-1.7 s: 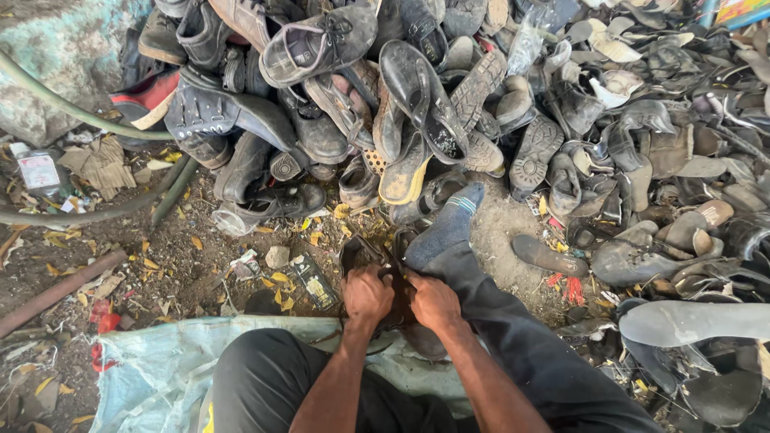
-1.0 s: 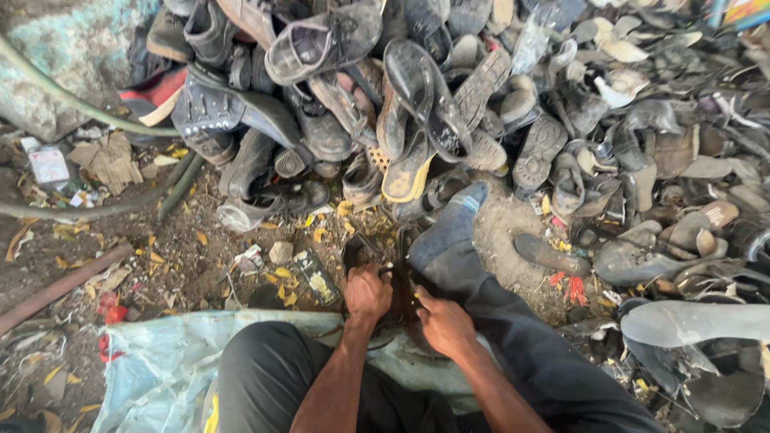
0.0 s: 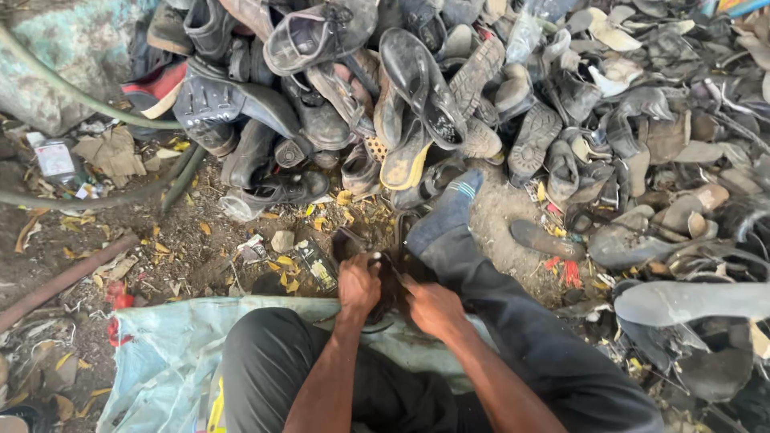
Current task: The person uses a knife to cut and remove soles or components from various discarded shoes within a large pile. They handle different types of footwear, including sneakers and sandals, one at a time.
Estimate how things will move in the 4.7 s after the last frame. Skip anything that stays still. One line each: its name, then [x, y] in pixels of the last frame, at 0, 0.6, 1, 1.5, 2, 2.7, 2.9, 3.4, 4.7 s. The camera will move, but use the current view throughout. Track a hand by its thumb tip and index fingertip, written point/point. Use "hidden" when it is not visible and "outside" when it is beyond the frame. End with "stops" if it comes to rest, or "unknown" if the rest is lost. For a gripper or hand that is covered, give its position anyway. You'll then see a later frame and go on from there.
yellow-handled knife: [396, 272] [406, 299] [422, 338] [459, 326] [457, 323] [444, 318] [452, 341] [449, 359] [438, 339]
black shoe upper: [360, 262] [362, 263] [309, 253] [282, 269] stops
dark brown shoe sole: [413, 267] [413, 267] [413, 267] [418, 277] [429, 282] [436, 281] [436, 281] [433, 283] [420, 279]
left hand: [380, 268]/[375, 258] [371, 264]/[367, 256] [322, 245]/[300, 238] [435, 320]/[424, 305] [421, 319]/[421, 312] [424, 319]/[421, 316] [421, 319]/[422, 317] [414, 316]/[416, 311] [408, 326]/[408, 321]
right hand: [410, 300]/[404, 281] [424, 326]/[415, 312] [431, 358]/[422, 333] [464, 351]/[470, 330] [463, 346]/[468, 324] [451, 340]/[452, 316] [460, 363]/[459, 340] [455, 384]/[456, 360] [442, 371]/[446, 348]

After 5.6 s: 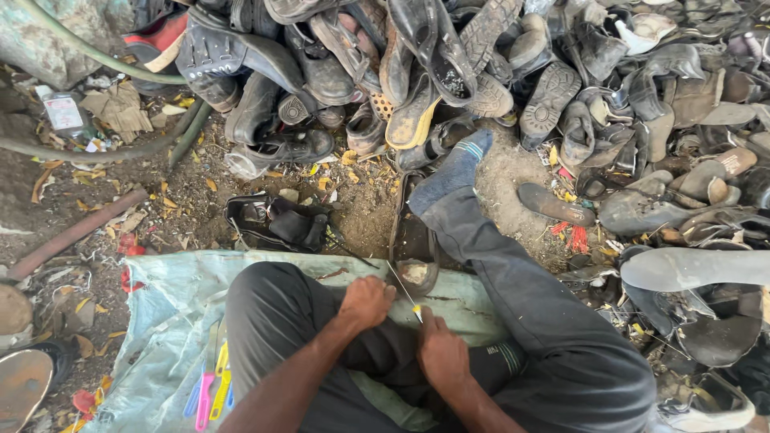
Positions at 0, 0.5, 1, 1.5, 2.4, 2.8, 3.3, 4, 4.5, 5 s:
yellow-handled knife: [413, 304] [419, 297] [419, 307] [413, 309] [430, 302] [397, 271] [414, 281] [454, 329] [464, 299] [465, 297]
left hand: [385, 295]/[382, 294] [389, 295]/[378, 299] [390, 287]/[377, 299] [382, 287]/[372, 298] [396, 276]/[383, 268] [389, 284]/[377, 283] [389, 289]/[387, 288] [386, 276]/[361, 249] [420, 306]/[420, 293] [437, 286]/[430, 259]
right hand: [421, 329]/[425, 309] [422, 322]/[431, 301] [423, 335]/[430, 315] [416, 336]/[423, 317] [427, 326]/[433, 305] [412, 301]/[408, 276] [436, 304]/[422, 285] [460, 347]/[454, 323] [464, 318]/[472, 294] [465, 319]/[475, 297]

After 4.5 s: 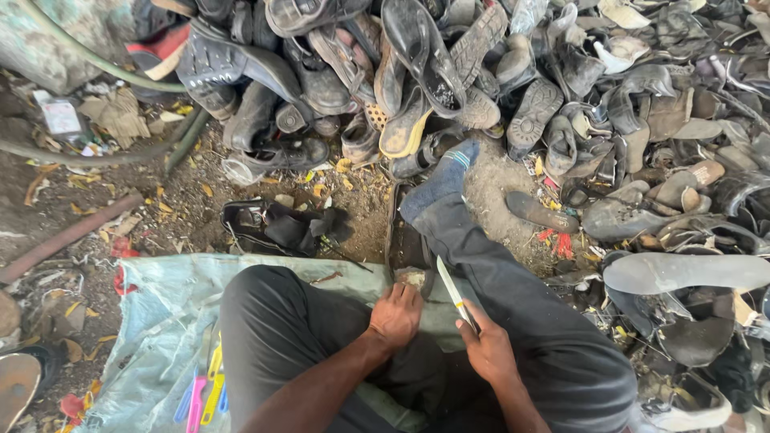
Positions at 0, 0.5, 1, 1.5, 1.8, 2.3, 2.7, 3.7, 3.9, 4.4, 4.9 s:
yellow-handled knife: [457, 301] [459, 299] [457, 295] [451, 298] [444, 280] [422, 253] [438, 271] [434, 303] [426, 303] [415, 287] [404, 299]
left hand: [414, 309]/[415, 296] [432, 289]/[425, 262] [441, 292]/[434, 281] [410, 276]/[405, 263] [412, 268]/[406, 271] [412, 268]/[410, 268] [412, 269]/[410, 268] [413, 265]/[410, 263] [417, 262]/[415, 259] [409, 259]/[409, 257] [410, 266]/[412, 261]
right hand: [458, 319]/[465, 296] [459, 320]/[468, 299] [459, 316]/[468, 295] [455, 319]/[460, 303] [450, 297]/[452, 280] [434, 270]/[431, 254] [447, 284]/[443, 275] [435, 313]/[435, 300] [427, 315]/[424, 307] [410, 308]/[411, 296] [394, 322]/[394, 310]

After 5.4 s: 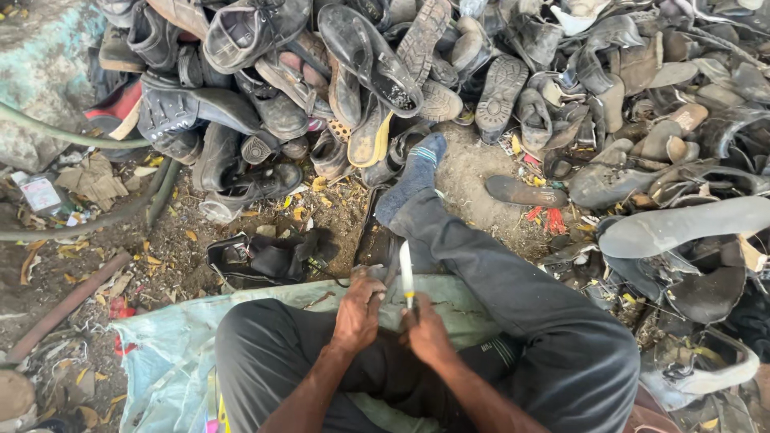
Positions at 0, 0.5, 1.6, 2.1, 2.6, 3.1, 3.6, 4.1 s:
yellow-handled knife: [408, 286] [391, 297] [380, 309] [374, 313] [367, 335] [421, 289] [418, 281] [415, 275]
left hand: [379, 295]/[382, 289] [378, 277]/[379, 275] [339, 319]/[342, 318] [328, 330]/[332, 326] [244, 328]/[248, 327] [385, 288]/[369, 268] [400, 285]/[379, 282] [386, 265]/[378, 284]
right hand: [404, 311]/[409, 300] [387, 319]/[390, 313] [397, 334]/[396, 314] [396, 341]/[393, 323] [380, 360]/[380, 342] [419, 311]/[425, 292] [418, 304]/[423, 284] [416, 300]/[421, 279]

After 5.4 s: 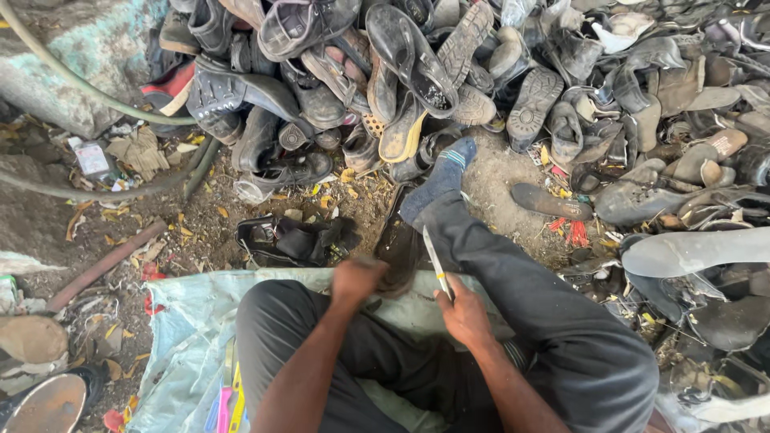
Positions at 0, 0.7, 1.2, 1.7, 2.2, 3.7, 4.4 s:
yellow-handled knife: [438, 269] [431, 272] [419, 303] [413, 290] [419, 305] [425, 274] [423, 274]
dark brown shoe sole: [398, 244] [398, 244] [390, 245] [392, 240] [391, 243] [376, 249] [168, 239]
brown heel pad: [367, 263] [301, 225] [321, 257] stops
left hand: [388, 268]/[372, 264] [320, 225]/[300, 239] [387, 268]/[376, 247] [395, 288]/[380, 255] [374, 254]/[375, 249] [365, 251]/[352, 251] [229, 258]/[220, 253]
right hand: [435, 290]/[442, 273] [433, 298]/[437, 282] [423, 314]/[421, 320] [418, 307]/[414, 297] [425, 323]/[426, 308] [426, 295]/[430, 282] [423, 296]/[431, 277]

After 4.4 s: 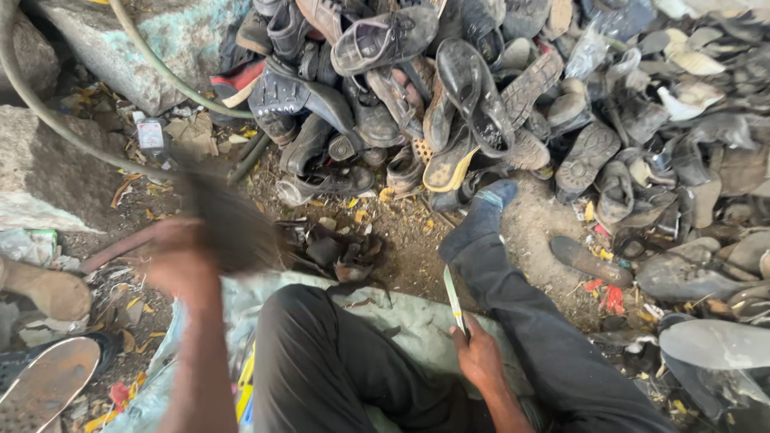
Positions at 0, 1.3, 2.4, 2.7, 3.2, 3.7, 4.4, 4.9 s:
yellow-handled knife: [456, 307] [461, 281] [431, 295] [442, 300] [444, 280] [459, 276] [476, 241] [554, 219]
dark brown shoe sole: [229, 223] [57, 302] stops
brown heel pad: [353, 268] [430, 311] [418, 311] [416, 315] [420, 304] [426, 302] [441, 269] [492, 237]
left hand: [273, 251]/[266, 245] [420, 301]/[422, 300] [410, 293]/[412, 296] [409, 288]/[412, 294] [413, 283]/[411, 282] [424, 292]/[415, 281] [408, 275]/[394, 265] [358, 255]/[349, 250]
right hand: [453, 329]/[462, 311] [433, 302]/[437, 295] [431, 314]/[446, 308] [426, 311]/[440, 313] [420, 303]/[431, 302] [434, 300]/[446, 291] [448, 254]/[452, 250] [518, 230]/[514, 223]

